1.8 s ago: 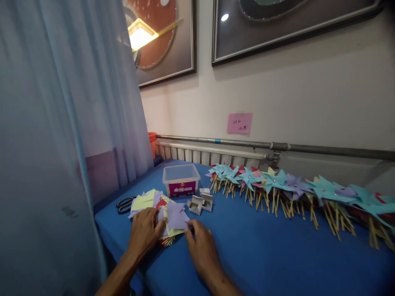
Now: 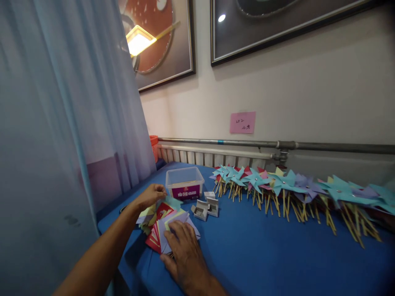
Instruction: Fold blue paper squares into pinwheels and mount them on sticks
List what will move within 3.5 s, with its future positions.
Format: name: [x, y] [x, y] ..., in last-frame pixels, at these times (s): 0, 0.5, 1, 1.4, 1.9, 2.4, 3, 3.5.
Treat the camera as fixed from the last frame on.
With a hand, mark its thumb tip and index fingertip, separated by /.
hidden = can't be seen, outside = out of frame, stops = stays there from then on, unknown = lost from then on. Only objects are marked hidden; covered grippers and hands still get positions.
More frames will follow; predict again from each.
light blue paper square: [172, 202] [180, 189] [253, 222] [258, 229] [256, 223] [259, 224] [260, 234] [263, 239]
left hand: [164, 197]/[165, 197] [170, 185]/[167, 186] [234, 207]/[228, 206] [245, 215]/[238, 216] [246, 217]/[238, 217] [249, 218]/[240, 219] [249, 219]/[241, 218] [248, 227]/[249, 227]
right hand: [162, 255]/[161, 234] [183, 228]/[185, 213] [272, 226]/[263, 226] [262, 226]/[264, 229] [277, 222]/[267, 214] [267, 226]/[257, 221] [259, 228]/[257, 228] [260, 227]/[257, 229]

